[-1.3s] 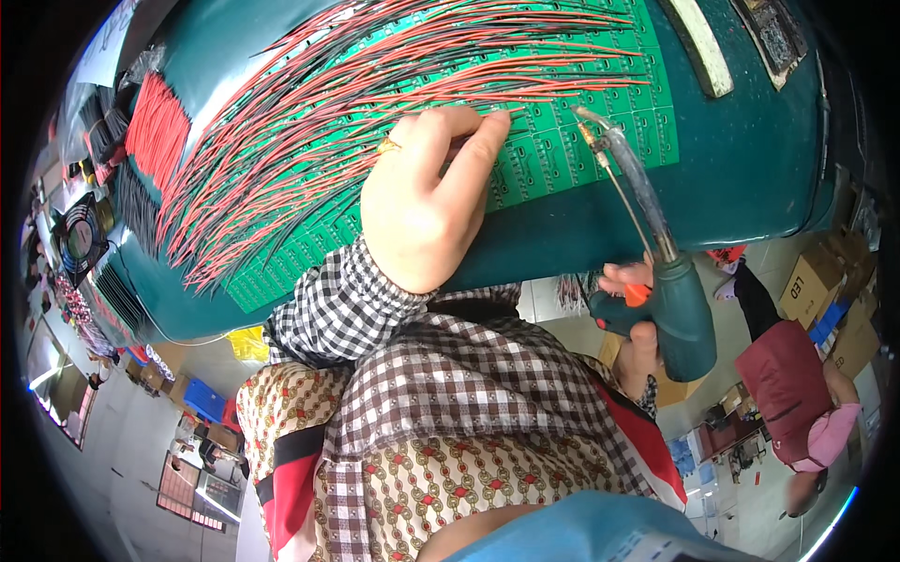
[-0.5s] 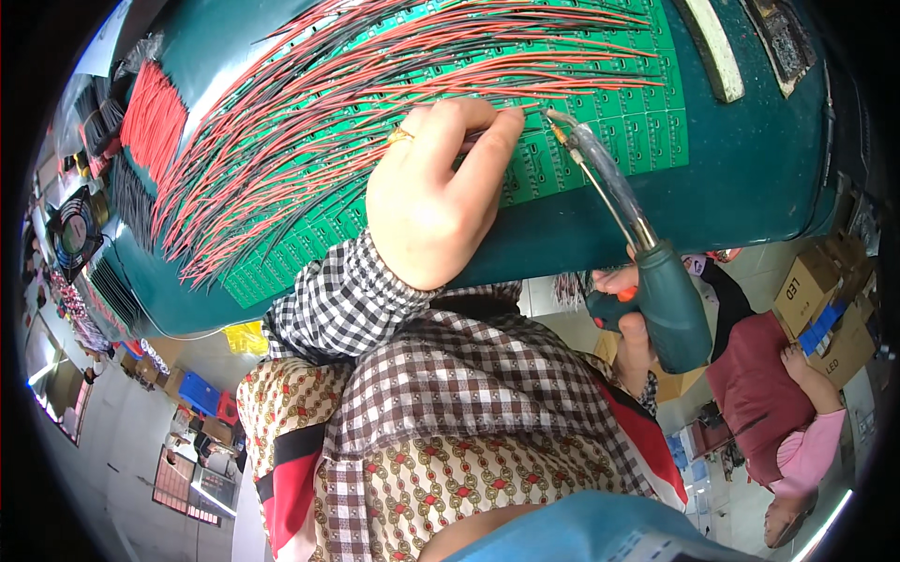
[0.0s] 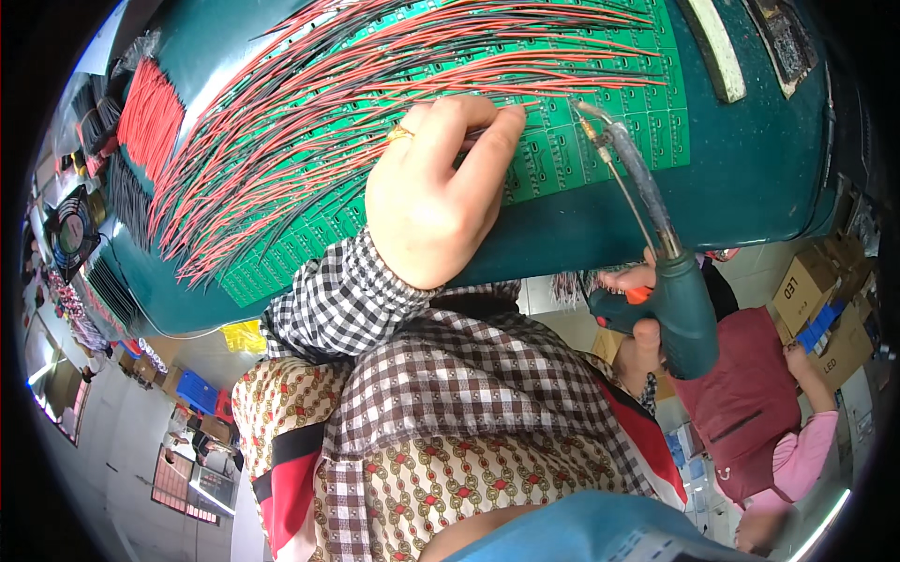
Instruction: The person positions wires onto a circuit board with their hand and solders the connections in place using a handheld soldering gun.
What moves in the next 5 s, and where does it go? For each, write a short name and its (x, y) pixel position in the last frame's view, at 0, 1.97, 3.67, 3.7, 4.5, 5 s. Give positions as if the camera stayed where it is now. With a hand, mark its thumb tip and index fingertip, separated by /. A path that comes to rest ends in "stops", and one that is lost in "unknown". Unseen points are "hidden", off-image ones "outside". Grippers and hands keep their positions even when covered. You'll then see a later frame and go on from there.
teal soldering gun: (678, 292) (677, 297) (752, 255) (753, 257) (737, 252) (737, 261)
small bunch of black wires: hidden hidden (141, 152) (146, 147) (131, 180) (590, 88)
right hand: (637, 330)/(633, 249) (641, 335)/(638, 250) (762, 267)/(745, 187) (762, 268)/(745, 189) (740, 272)/(716, 193) (732, 284)/(707, 203)

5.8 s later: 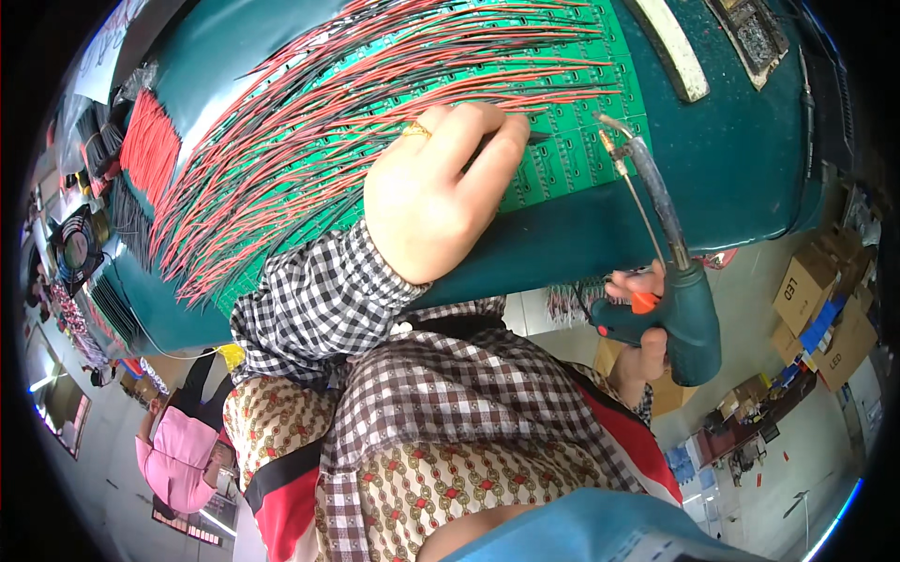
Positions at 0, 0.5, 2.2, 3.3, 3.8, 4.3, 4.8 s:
teal soldering gun: (685, 303) (674, 301) (672, 303) (671, 312) (663, 304) (657, 298) (666, 307)
left hand: (482, 148)/(517, 121) (493, 169)/(519, 130) unknown
right hand: (660, 332)/(645, 256) (639, 335)/(636, 260) (643, 334)/(637, 257) (635, 341)/(638, 264) (622, 337)/(628, 257) (617, 333)/(623, 254) (625, 340)/(631, 260)

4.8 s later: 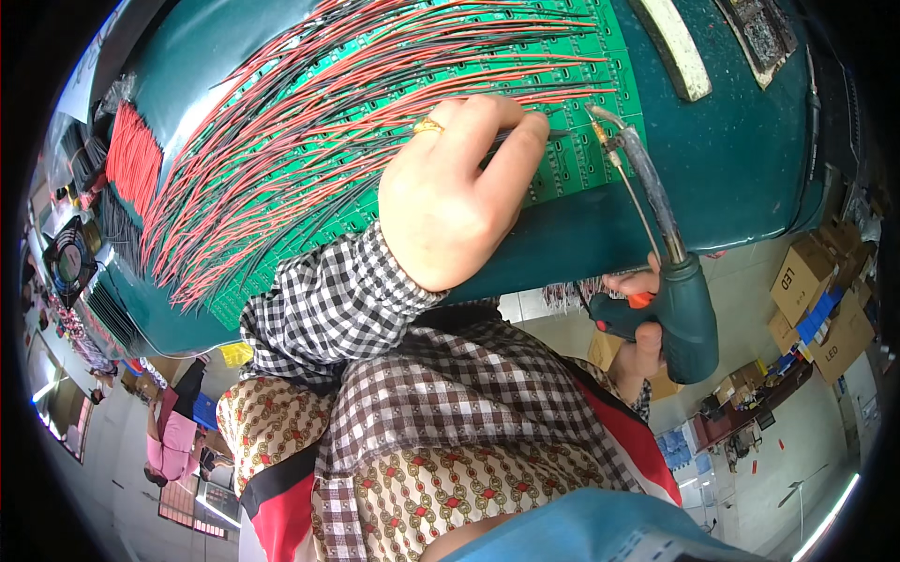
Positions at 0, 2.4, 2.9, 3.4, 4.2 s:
teal soldering gun: (683, 299) (675, 292) (680, 298) (700, 310) (692, 306)
small bunch of black wires: (551, 133) hidden (554, 131) (580, 113) (582, 128)
right hand: (645, 332)/(646, 250) (633, 323)/(640, 244) (646, 328)/(647, 249) (674, 332)/(669, 257) (658, 336)/(651, 257)

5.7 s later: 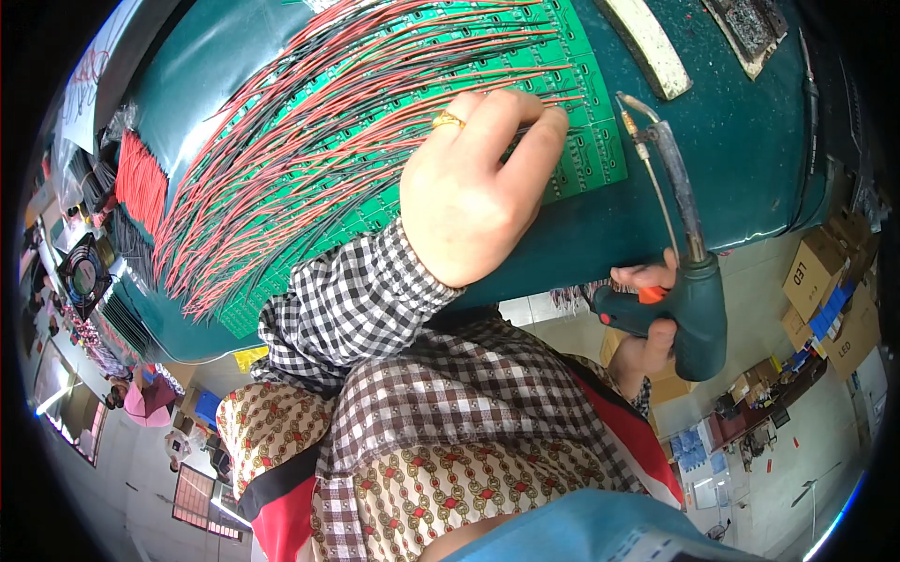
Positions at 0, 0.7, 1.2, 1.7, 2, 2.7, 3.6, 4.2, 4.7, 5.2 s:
teal soldering gun: (696, 298) (773, 180) (767, 219) (754, 250) (755, 253) (765, 202) (793, 140) (819, 193) (807, 210) (788, 233)
small bunch of red wires: hidden hidden hidden hidden hidden hidden hidden hidden (246, 16) (202, 19)
left hand: (525, 136)/(560, 113) (194, 187)/(185, 168) (155, 261)/(132, 246) (595, 190)/(636, 128) (576, 208)/(618, 108) (371, 187)/(368, 114) (491, 159)/(480, 74) (202, 161)/(180, 136) (244, 13)/(241, 9) (202, 48)/(203, 34)
right hand: (664, 328)/(652, 241) (792, 221)/(768, 148) (796, 245)/(772, 172) (769, 281)/(749, 203) (770, 286)/(753, 207) (790, 234)/(767, 163) (813, 156)/(792, 107) (835, 216)/(820, 160) (864, 253)/(847, 187) (813, 248)/(786, 169)

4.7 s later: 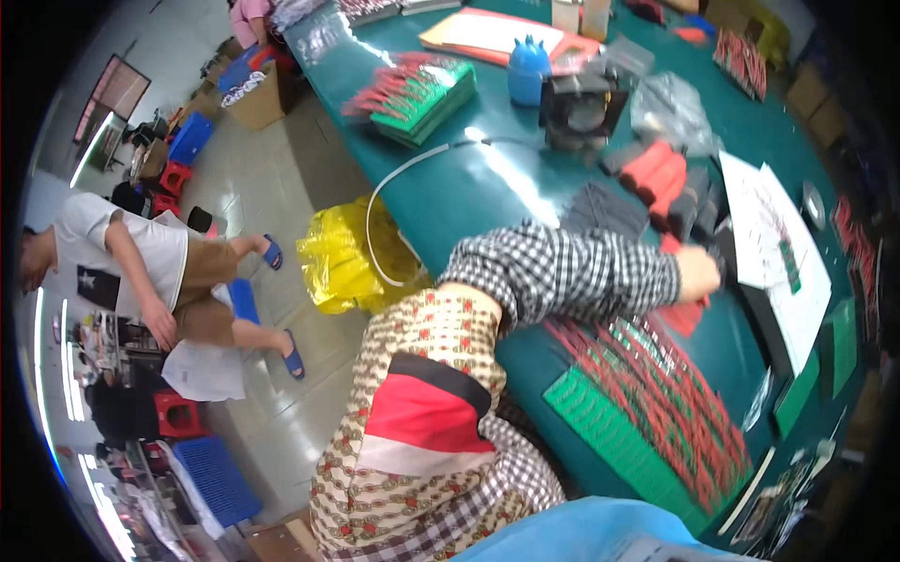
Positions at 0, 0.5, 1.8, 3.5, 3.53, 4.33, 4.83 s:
teal soldering gun: outside outside (672, 525) (629, 541) (624, 538) (610, 520) (611, 516)
small bunch of red wires: (692, 292) (714, 292) (554, 373) (547, 368) (547, 368) (558, 362) (528, 321)
left hand: (695, 292)/(696, 287) (697, 291)/(704, 289) (554, 390)/(577, 392) (542, 379)/(576, 378) (541, 378)/(575, 377) (543, 371)/(581, 367) (527, 345)/(533, 340)
right hand: outside outside/(696, 561) (664, 537)/(667, 494) (619, 553)/(630, 512) (610, 548)/(623, 509) (584, 525)/(605, 495) (583, 525)/(604, 489)

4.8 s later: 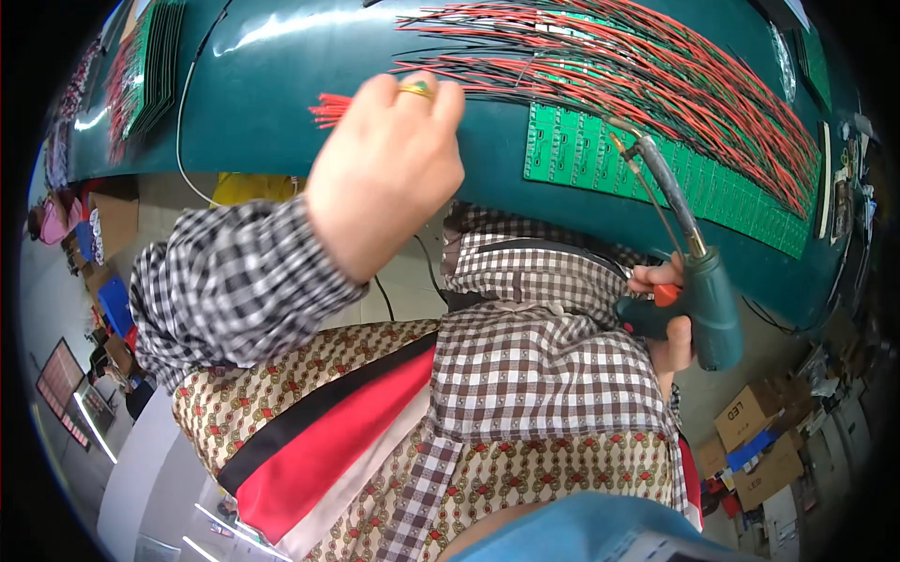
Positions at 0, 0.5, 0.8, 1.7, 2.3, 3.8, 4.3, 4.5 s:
teal soldering gun: (705, 289) (712, 298) (695, 306) (679, 301) (685, 299) (696, 306) stops
small bunch of red wires: (380, 115) (448, 131) (463, 135) hidden hidden (484, 137) stops
left hand: (410, 142)/(410, 130) (470, 148)/(512, 116) (487, 147)/(526, 125) unknown
right hand: (678, 327)/(672, 247) (684, 334)/(678, 253) (670, 338)/(674, 259) (639, 341)/(639, 272) (654, 334)/(644, 275) (667, 330)/(661, 260) (659, 338)/(655, 272) (645, 346)/(644, 290)

